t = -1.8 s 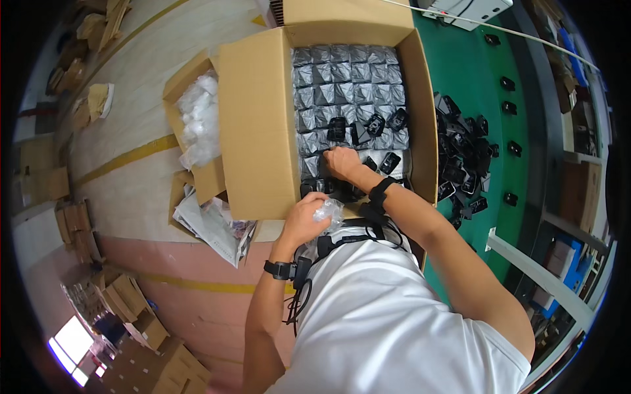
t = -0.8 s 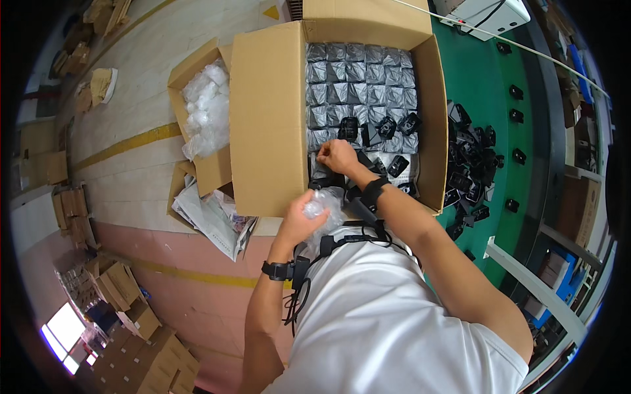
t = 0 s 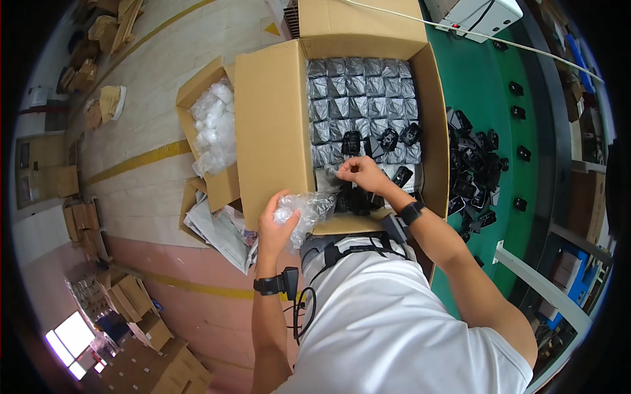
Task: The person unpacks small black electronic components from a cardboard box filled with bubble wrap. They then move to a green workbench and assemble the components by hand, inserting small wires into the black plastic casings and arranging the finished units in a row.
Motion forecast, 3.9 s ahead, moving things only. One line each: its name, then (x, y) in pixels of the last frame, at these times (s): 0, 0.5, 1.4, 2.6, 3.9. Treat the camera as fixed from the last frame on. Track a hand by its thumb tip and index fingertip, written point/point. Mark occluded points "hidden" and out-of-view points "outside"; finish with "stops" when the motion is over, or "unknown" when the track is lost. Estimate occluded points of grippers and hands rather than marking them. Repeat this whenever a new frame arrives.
crumpled bundle of clear plastic bags: (301, 212) (288, 188) (287, 196) (325, 218) (324, 205)
left hand: (298, 212)/(289, 196) (277, 173)/(275, 165) (280, 184)/(273, 176) (327, 214)/(323, 202) (331, 205)/(323, 188)
right hand: (338, 176)/(341, 176) (338, 192)/(335, 191) (338, 194)/(338, 191) (335, 203)/(330, 200) (332, 192)/(329, 190)

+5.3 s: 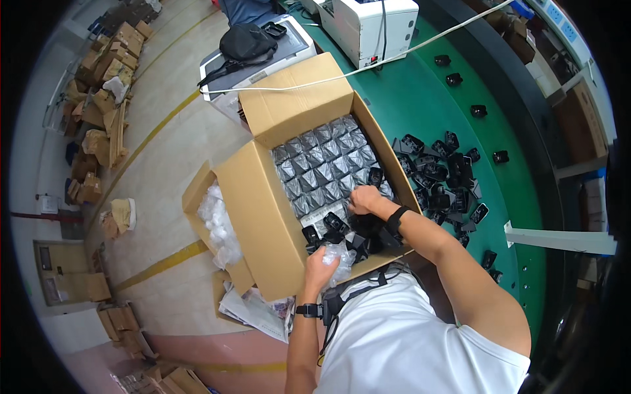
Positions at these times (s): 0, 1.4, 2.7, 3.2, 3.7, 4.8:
crumpled bundle of clear plastic bags: (337, 260) (341, 256) (322, 249) (347, 258) (338, 263) (333, 256)
left hand: (337, 256)/(332, 251) (339, 251)/(335, 244) (327, 240)/(321, 236) (347, 249)/(343, 240) (336, 260)/(328, 248) (333, 252)/(328, 249)
right hand: (355, 203)/(356, 199) (364, 200)/(366, 195) (362, 192)/(365, 191) (346, 237)/(348, 232) (315, 197)/(315, 192) (325, 214)/(320, 214)

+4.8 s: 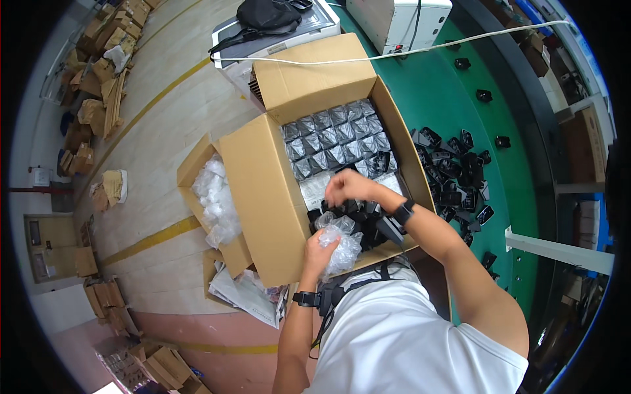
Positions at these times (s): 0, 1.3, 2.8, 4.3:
crumpled bundle of clear plastic bags: (339, 243) (339, 244) (346, 247) (349, 254)
left hand: (339, 239)/(334, 236) (331, 231)/(328, 226) (326, 230)/(330, 212) (345, 245)/(343, 230)
right hand: (335, 199)/(329, 198) (362, 194)/(365, 192) (348, 230)/(348, 219) (365, 213)/(363, 212)

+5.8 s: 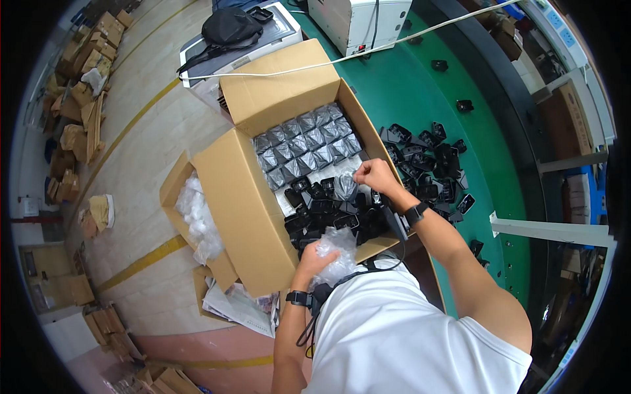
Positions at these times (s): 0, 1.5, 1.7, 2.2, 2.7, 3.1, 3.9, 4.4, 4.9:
crumpled bundle of clear plastic bags: (335, 254) (329, 260) (329, 259) (323, 255) (322, 250) (336, 267) (319, 253) (336, 264) (333, 258)
small clear plastic bag: (346, 185) (334, 171) (345, 175) (342, 189) hidden hidden hidden hidden hidden
small clear plastic bag: hidden hidden hidden hidden hidden hidden hidden (310, 168) (298, 176)
left hand: (337, 253)/(334, 246) (335, 272)/(328, 261) (331, 270)/(327, 262) (326, 259)/(318, 243) (325, 252)/(323, 243) (336, 273)/(339, 260) (324, 246)/(321, 235) (338, 273)/(339, 258) (335, 274)/(333, 262)
right hand: (358, 181)/(359, 179) (345, 169)/(345, 170) (357, 163)/(358, 160) (348, 179)/(346, 177) (315, 153)/(327, 150) (314, 156)/(327, 153) (313, 221)/(310, 220) (305, 160)/(317, 155) (298, 164)/(302, 164)

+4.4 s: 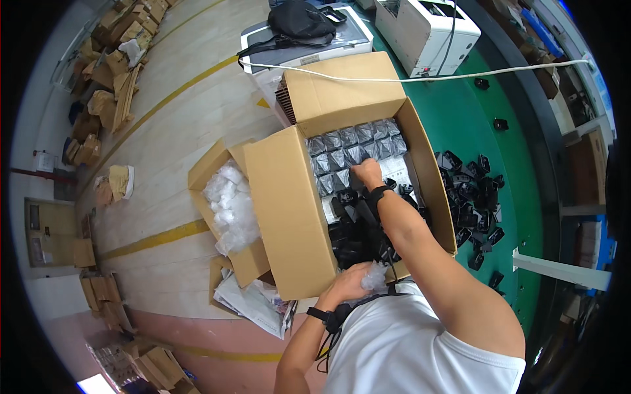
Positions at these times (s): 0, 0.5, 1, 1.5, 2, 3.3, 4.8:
crumpled bundle of clear plastic bags: (374, 278) (370, 271) (371, 270) (371, 268) (369, 264) (352, 209) (352, 180)
small clear plastic bag: (356, 178) (346, 185) (336, 202) (344, 202) (349, 205) hidden hidden
left hand: (374, 287)/(377, 272) (371, 286)/(370, 275) (372, 284)/(372, 271) (372, 281)/(371, 270) (369, 279)/(368, 267) (358, 197)/(350, 189) (370, 169)/(363, 162)
right hand: (353, 169)/(364, 167) (349, 173)/(351, 174) (339, 181)/(341, 179) (332, 182)/(334, 179) (339, 184)/(341, 183) (366, 207)/(357, 187) (364, 148)/(356, 151)

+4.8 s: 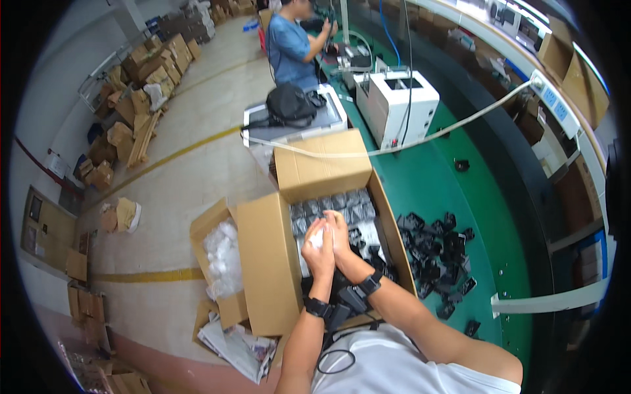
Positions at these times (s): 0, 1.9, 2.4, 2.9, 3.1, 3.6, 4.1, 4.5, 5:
crumpled bundle of clear plastic bags: (317, 237) (294, 267) (297, 254) stops
small clear plastic bag: hidden (360, 215) (372, 220) (359, 220) (353, 263) (356, 258) (359, 253) (334, 230) (333, 235)
left hand: (329, 228)/(326, 223) (294, 268)/(293, 256) (297, 263)/(298, 248) stops
right hand: (330, 212)/(324, 215) (353, 211)/(367, 209) (363, 211)/(367, 211) (366, 235)/(365, 237) (364, 249)/(364, 252) (341, 212)/(353, 217) (347, 243)/(344, 246) (332, 210)/(338, 213) (332, 220)/(338, 220)

